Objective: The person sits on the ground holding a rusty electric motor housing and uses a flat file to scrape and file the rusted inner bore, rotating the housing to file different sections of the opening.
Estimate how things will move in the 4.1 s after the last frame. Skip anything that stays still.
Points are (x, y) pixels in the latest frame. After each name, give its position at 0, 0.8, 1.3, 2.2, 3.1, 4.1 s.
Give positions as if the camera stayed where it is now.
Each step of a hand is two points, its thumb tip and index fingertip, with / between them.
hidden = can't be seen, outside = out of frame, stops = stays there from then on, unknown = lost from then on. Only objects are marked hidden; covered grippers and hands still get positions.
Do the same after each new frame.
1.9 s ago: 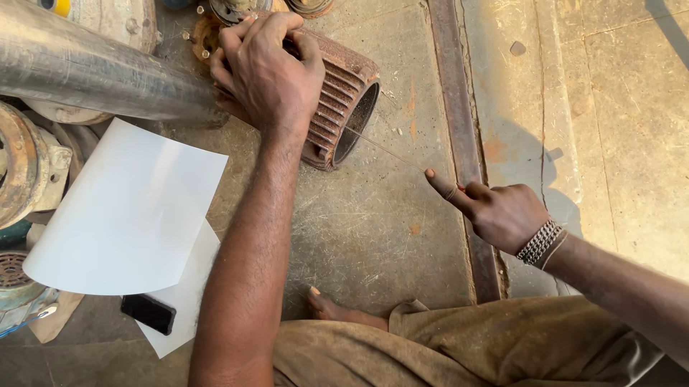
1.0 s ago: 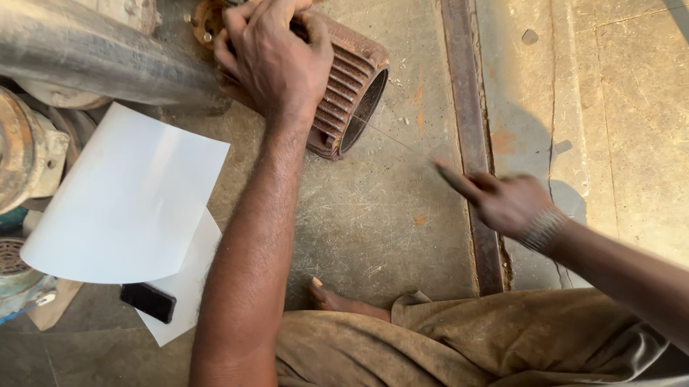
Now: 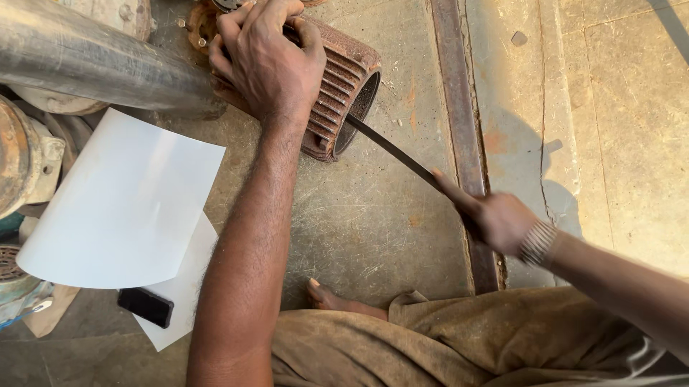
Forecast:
flat metal file: (404, 157) (339, 120) (339, 114) (339, 116) (354, 121) (345, 113)
right hand: (460, 210)/(424, 165) (368, 132)/(341, 107) (371, 141)/(341, 112) (366, 137)/(333, 104) (400, 143)/(369, 127) (393, 141)/(359, 122)

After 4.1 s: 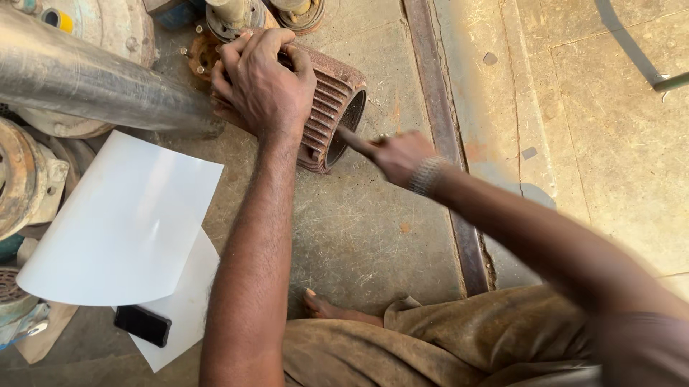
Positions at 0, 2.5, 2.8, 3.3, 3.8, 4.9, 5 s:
rusty finned motor housing: (314, 108) hidden (297, 88) (296, 91) (295, 94) (305, 96) (305, 96)
flat metal file: (340, 130) (349, 135) (352, 137) (353, 137) (351, 137) (363, 139) (364, 139)
right hand: (385, 155)/(353, 138) (394, 192)/(378, 147) (397, 194)/(380, 147) (397, 196)/(380, 148) (395, 197)/(380, 147) (407, 180)/(390, 143) (409, 175)/(389, 142)

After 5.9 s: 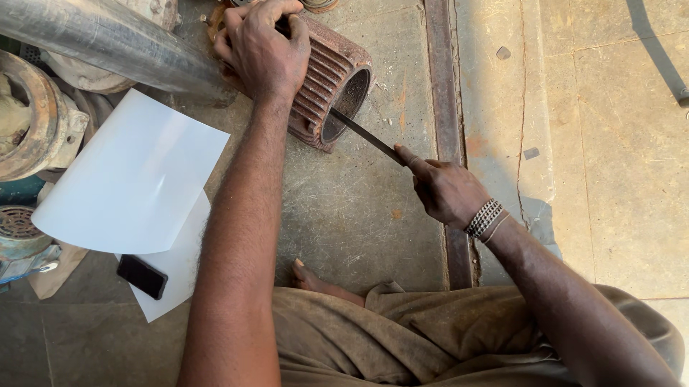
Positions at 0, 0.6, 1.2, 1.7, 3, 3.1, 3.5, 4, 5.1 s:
flat metal file: (371, 139) (383, 147) (364, 130) (348, 120) (346, 116) (347, 115) (346, 115) (348, 114) (406, 160)
left hand: (297, 19)/(299, 13) (306, 19)/(290, 15) (304, 24)/(296, 26) (303, 24)/(303, 20) (304, 21)/(303, 14) (305, 23)/(305, 14) (306, 22)/(305, 14) (307, 22)/(306, 14) (314, 24)/(302, 22)
right hand: (424, 184)/(405, 147) (416, 179)/(392, 141) (408, 161)/(385, 131) (393, 153)/(368, 121) (391, 142)/(353, 115) (389, 142)/(358, 117) (394, 141)/(359, 116) (407, 149)/(370, 122) (452, 212)/(425, 161)

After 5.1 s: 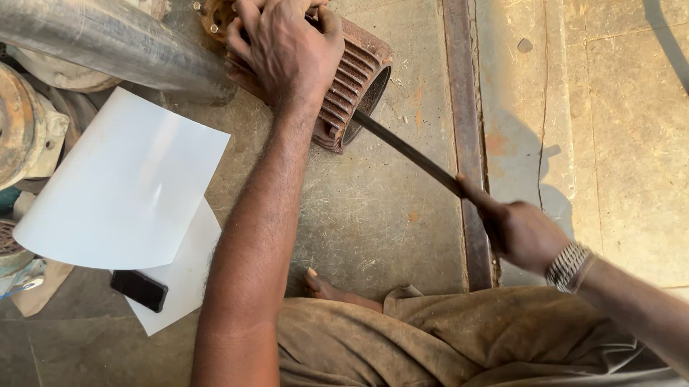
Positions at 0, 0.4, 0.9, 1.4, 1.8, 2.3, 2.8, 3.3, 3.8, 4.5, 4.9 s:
flat metal file: (420, 159) (414, 155) (417, 147) (409, 145) (404, 148) (422, 162) (419, 153) (395, 137) (396, 146) (350, 117) (349, 115)
right hand: (470, 212)/(441, 160) (456, 194)/(426, 152) (470, 181)/(433, 150) (468, 174)/(426, 145) (461, 189)/(424, 150) (467, 208)/(445, 162) (461, 191)/(433, 149) (441, 174)/(419, 138) (451, 193)/(422, 153) (383, 136)/(348, 104) (406, 148)/(372, 123)

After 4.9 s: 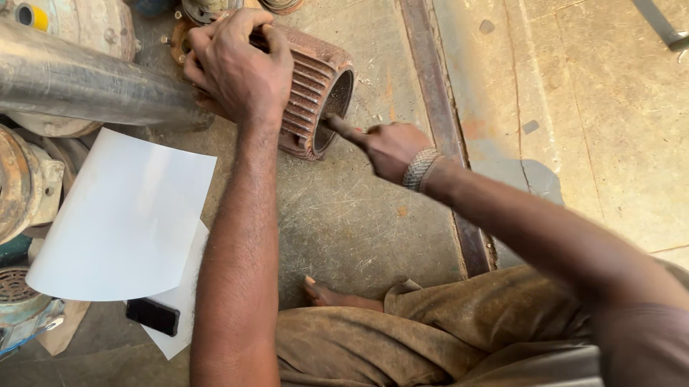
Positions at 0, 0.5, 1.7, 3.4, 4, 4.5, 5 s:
flat metal file: (326, 120) (322, 129) (394, 154) (336, 124) (340, 122) (329, 117) (384, 151)
left hand: (271, 32)/(273, 28) (269, 31)/(271, 29) (272, 28)/(264, 37) (277, 21)/(273, 16) (285, 22)/(264, 19) (261, 32)/(255, 21) (251, 32)/(246, 18)
right hand: (386, 144)/(349, 124) (352, 142)/(322, 120) (452, 190)/(422, 157) (365, 139)/(333, 114) (362, 135)/(334, 104) (336, 130)/(305, 98) (458, 195)/(426, 154)

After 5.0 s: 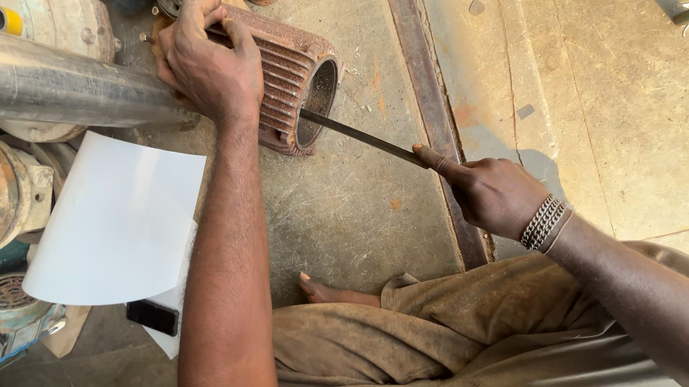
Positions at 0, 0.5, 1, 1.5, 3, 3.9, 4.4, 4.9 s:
flat metal file: (374, 142) (353, 136) (353, 139) (322, 132) (300, 115) (308, 115) (307, 117) (324, 127)
right hand: (452, 183)/(417, 142) (424, 182)/(391, 139) (423, 186)/(393, 142) (363, 159)/(340, 128) (338, 132)/(302, 105) (363, 144)/(324, 113) (334, 129)/(313, 114) (379, 165)/(358, 129)

